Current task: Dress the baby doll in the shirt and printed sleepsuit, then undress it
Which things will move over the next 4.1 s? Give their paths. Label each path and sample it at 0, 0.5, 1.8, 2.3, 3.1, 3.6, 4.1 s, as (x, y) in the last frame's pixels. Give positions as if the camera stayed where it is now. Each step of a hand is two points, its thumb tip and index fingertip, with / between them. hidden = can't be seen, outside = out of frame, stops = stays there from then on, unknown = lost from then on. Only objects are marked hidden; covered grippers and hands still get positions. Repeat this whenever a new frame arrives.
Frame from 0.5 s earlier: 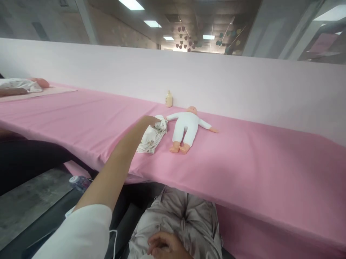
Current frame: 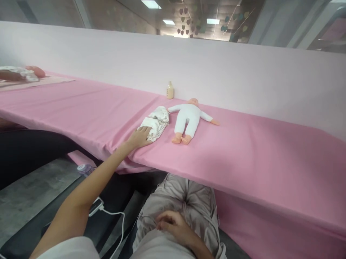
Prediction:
baby doll in white bodysuit: (189, 116) (189, 116) (189, 116) (182, 114) stops
white printed baby shirt: (150, 129) (191, 191) (273, 166) (272, 166) (232, 162) (213, 159) (217, 166)
left hand: (153, 140)/(152, 129) (192, 223)/(196, 216) (194, 135)/(195, 132) (183, 128)/(183, 127) (224, 138)/(224, 143) (216, 141)/(215, 136) (215, 153)/(213, 149)
right hand: (157, 231)/(156, 221) (207, 197)/(192, 190) (252, 164)/(259, 161) (257, 163)/(259, 161) (254, 149)/(251, 136) (221, 146)/(217, 142) (216, 151)/(214, 143)

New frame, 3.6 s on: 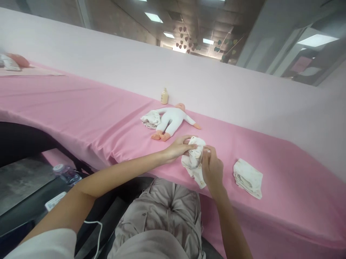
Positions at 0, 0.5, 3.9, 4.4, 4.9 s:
white printed baby shirt: (194, 160) (195, 166) (248, 147) (248, 147) (216, 148)
left hand: (200, 145)/(200, 141) (199, 156)/(198, 153) (199, 124)/(204, 126) (210, 133)/(208, 131) (191, 112)/(190, 115)

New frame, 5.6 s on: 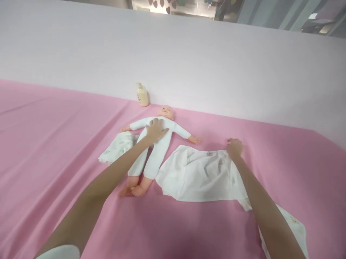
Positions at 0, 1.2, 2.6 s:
baby doll in white bodysuit: (159, 137) (216, 174) (219, 172)
white printed baby shirt: (203, 175) (177, 177) hidden
left hand: (167, 129)/(163, 122) (212, 184)/(215, 172) unknown
right hand: (226, 144)/(224, 142) (224, 173)/(223, 167) (188, 149)/(191, 146)

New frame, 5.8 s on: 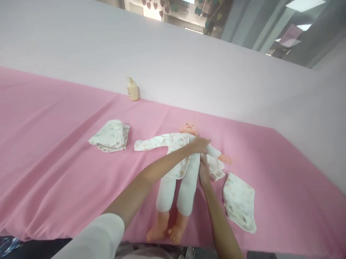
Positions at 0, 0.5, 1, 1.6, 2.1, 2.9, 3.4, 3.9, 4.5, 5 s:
baby doll in white bodysuit: (184, 160) (182, 159) (182, 159) (183, 160) (181, 160) (182, 161) (183, 160) (185, 160) (176, 154) (177, 155)
white printed baby shirt: (177, 150) (173, 151) (173, 152) (173, 149) (172, 148) (173, 151) (178, 157) (181, 156) (177, 149) (174, 141)
left hand: (206, 152)/(211, 143) (205, 142)/(212, 134) (204, 140)/(207, 133) (197, 135)/(199, 135) (199, 139)/(202, 133) (207, 147)/(201, 137) unknown
right hand: (199, 159)/(194, 155) (200, 144)/(200, 141) (221, 137)/(219, 136) (225, 138)/(222, 134) (217, 135)/(214, 130) (216, 145)/(214, 141) (199, 151)/(192, 134) (193, 152)/(189, 145) (182, 142)/(187, 144) (191, 145)/(188, 149)

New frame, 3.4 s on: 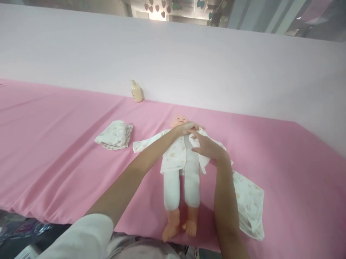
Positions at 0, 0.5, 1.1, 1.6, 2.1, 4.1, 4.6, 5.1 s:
baby doll in white bodysuit: (181, 158) (181, 157) (173, 151) (173, 153) (173, 161) (176, 157) stops
white printed baby shirt: (176, 155) (181, 154) (176, 147) (173, 139) (203, 162) stops
right hand: (194, 148)/(187, 131) (189, 149)/(187, 142) (180, 139)/(186, 142) (189, 142)/(186, 146) (208, 176)/(209, 167) (235, 211)/(237, 200) (236, 212)/(237, 201) (244, 215)/(242, 206)

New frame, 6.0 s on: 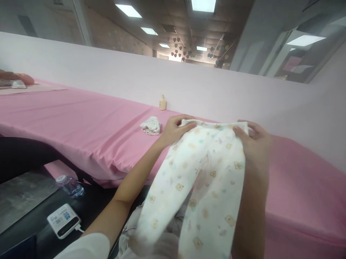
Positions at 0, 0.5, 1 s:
white printed baby pants: (203, 169) (189, 168) (191, 166)
left hand: (194, 126)/(195, 123) (193, 136)/(192, 140) (196, 143)/(197, 144)
right hand: (233, 130)/(236, 126) (195, 144)/(194, 143) (200, 143)/(200, 141)

